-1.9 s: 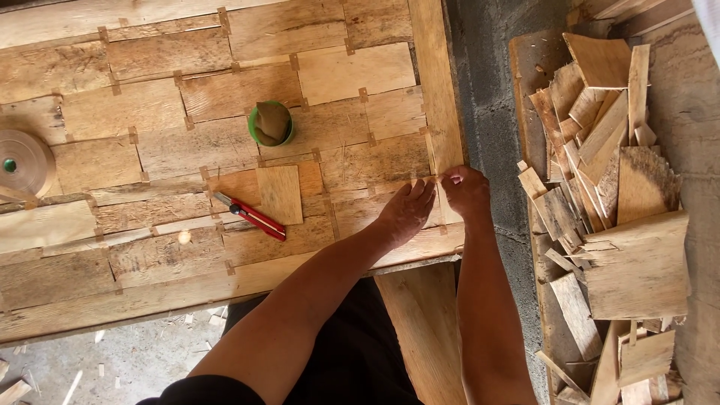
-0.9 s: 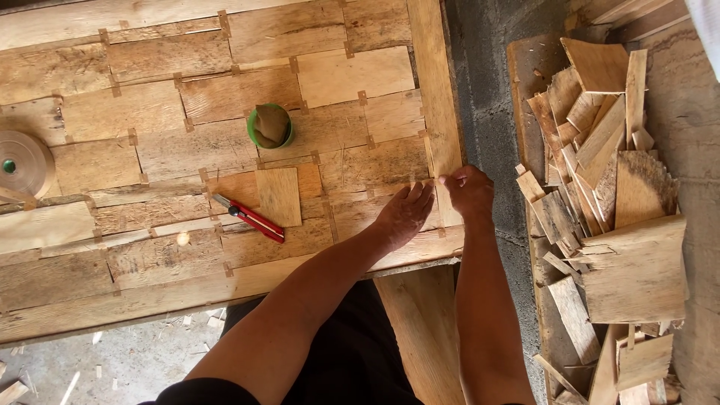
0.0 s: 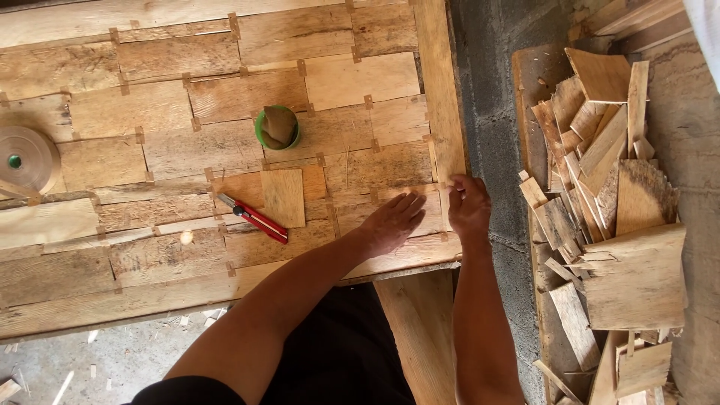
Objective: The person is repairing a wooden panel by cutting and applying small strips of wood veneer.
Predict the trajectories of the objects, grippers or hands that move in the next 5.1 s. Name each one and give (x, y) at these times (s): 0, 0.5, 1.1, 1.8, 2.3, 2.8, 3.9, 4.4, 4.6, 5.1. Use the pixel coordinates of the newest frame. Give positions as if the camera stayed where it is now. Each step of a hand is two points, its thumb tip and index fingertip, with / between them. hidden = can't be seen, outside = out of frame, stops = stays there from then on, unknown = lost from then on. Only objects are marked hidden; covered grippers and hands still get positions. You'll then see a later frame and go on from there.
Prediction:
red utility knife: (258, 219) (258, 219) (246, 210) (265, 225) (451, 224) (449, 203) (449, 203) (446, 177) stops
left hand: (408, 224)/(421, 205) (395, 167)/(422, 149) (287, 213)/(283, 194) (341, 209)/(347, 186) (411, 201)/(427, 181) (419, 198)/(438, 178) (417, 195)/(441, 180) (423, 203)/(437, 178) stops
right hand: (451, 189)/(453, 179) (409, 210)/(409, 204) (283, 226)/(283, 209) (304, 249)/(300, 230) (451, 248)/(463, 219) (445, 235)/(459, 204) (447, 230)/(458, 204) (450, 215)/(456, 176) (452, 213)/(458, 174) (456, 210)/(458, 174)

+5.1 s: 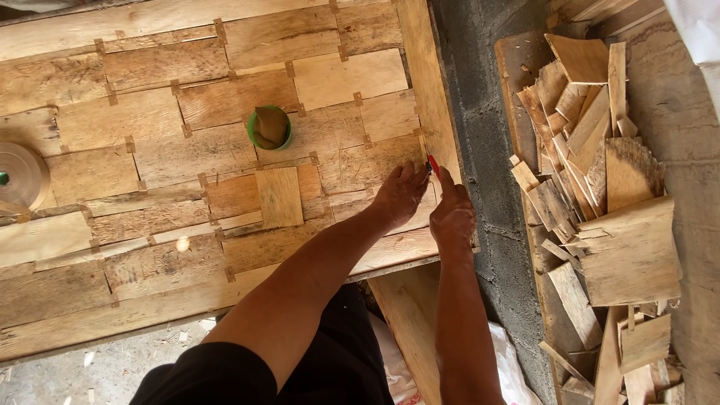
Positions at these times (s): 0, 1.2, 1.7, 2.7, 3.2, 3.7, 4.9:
red utility knife: (435, 169) (455, 98) (453, 99) (458, 96) stops
left hand: (414, 200)/(427, 175) (426, 202)/(426, 175) (412, 188)/(414, 188) (410, 183)/(431, 162) (413, 188)/(431, 163) stops
right hand: (446, 201)/(445, 167) (420, 133)/(437, 132) (421, 136)/(438, 135) (424, 133)/(440, 135) (425, 130)/(441, 133) (425, 134)/(443, 132) (429, 132)/(443, 127)

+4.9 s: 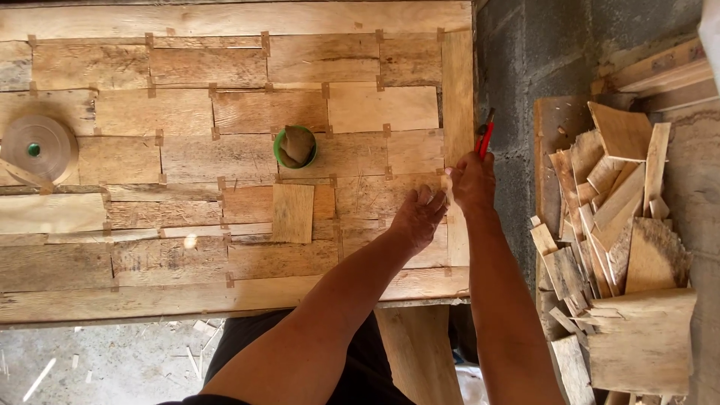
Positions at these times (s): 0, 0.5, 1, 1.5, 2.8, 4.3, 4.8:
red utility knife: (485, 138) (489, 175) (473, 287) (381, 272) (201, 274) (66, 247) (83, 245)
roll of brown paper tape: (36, 150) (36, 150) (36, 150) (36, 150) (36, 150) (44, 174) (53, 170)
left hand: (427, 227)/(447, 201) (425, 226)/(448, 201) (416, 218)/(436, 201) (267, 263)/(265, 263) (99, 216)/(97, 214) (81, 249)/(66, 235) (94, 252)/(85, 233)
right hand: (448, 171)/(463, 170) (470, 202)/(465, 187) (449, 300)/(451, 284) (371, 291)/(369, 284) (231, 297)/(232, 288) (114, 237)/(90, 232) (134, 234)/(102, 233)

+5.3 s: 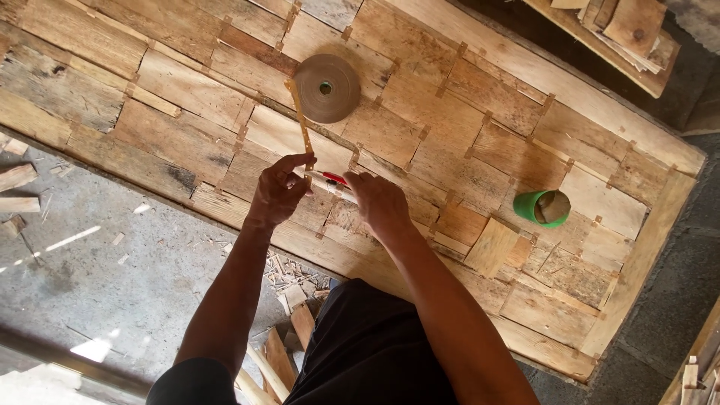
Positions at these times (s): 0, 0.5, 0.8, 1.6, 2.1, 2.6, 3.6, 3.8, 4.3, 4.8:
red utility knife: (335, 180) (395, 228) (418, 241) (430, 238) stops
roll of brown paper tape: (326, 88) (354, 92) stops
small piece of brown tape: hidden (343, 210) (403, 237) (535, 258) (562, 240) (570, 215) (558, 224) (571, 221) (560, 224) (566, 230)
left hand: (311, 177)/(314, 154) (339, 208)/(306, 181) (411, 243)/(415, 222) (541, 265)/(545, 243) (565, 237)/(564, 225) (552, 204)/(546, 201) (556, 214)/(525, 188) (567, 208)/(526, 190) (556, 216)/(528, 186) (555, 216)/(549, 211)
right hand: (367, 198)/(345, 178) (404, 237)/(408, 225) (433, 240)/(431, 237) (526, 262)/(526, 255) (564, 241)/(562, 243) (598, 230)/(600, 234) (568, 239)/(572, 239) (591, 233)/(595, 234) (569, 238)/(569, 239) (591, 245)/(597, 245)

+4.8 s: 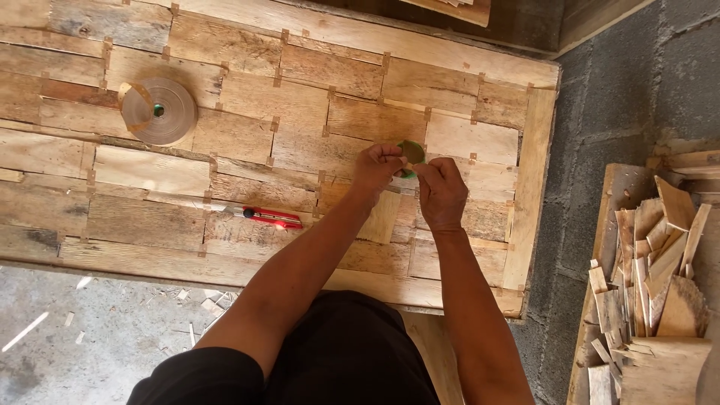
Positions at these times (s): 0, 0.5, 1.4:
left hand: (404, 156)/(400, 153) (403, 165)/(402, 150) (397, 158)/(387, 146)
right hand: (419, 168)/(420, 166) (421, 172)/(416, 166) (409, 157)/(431, 151)

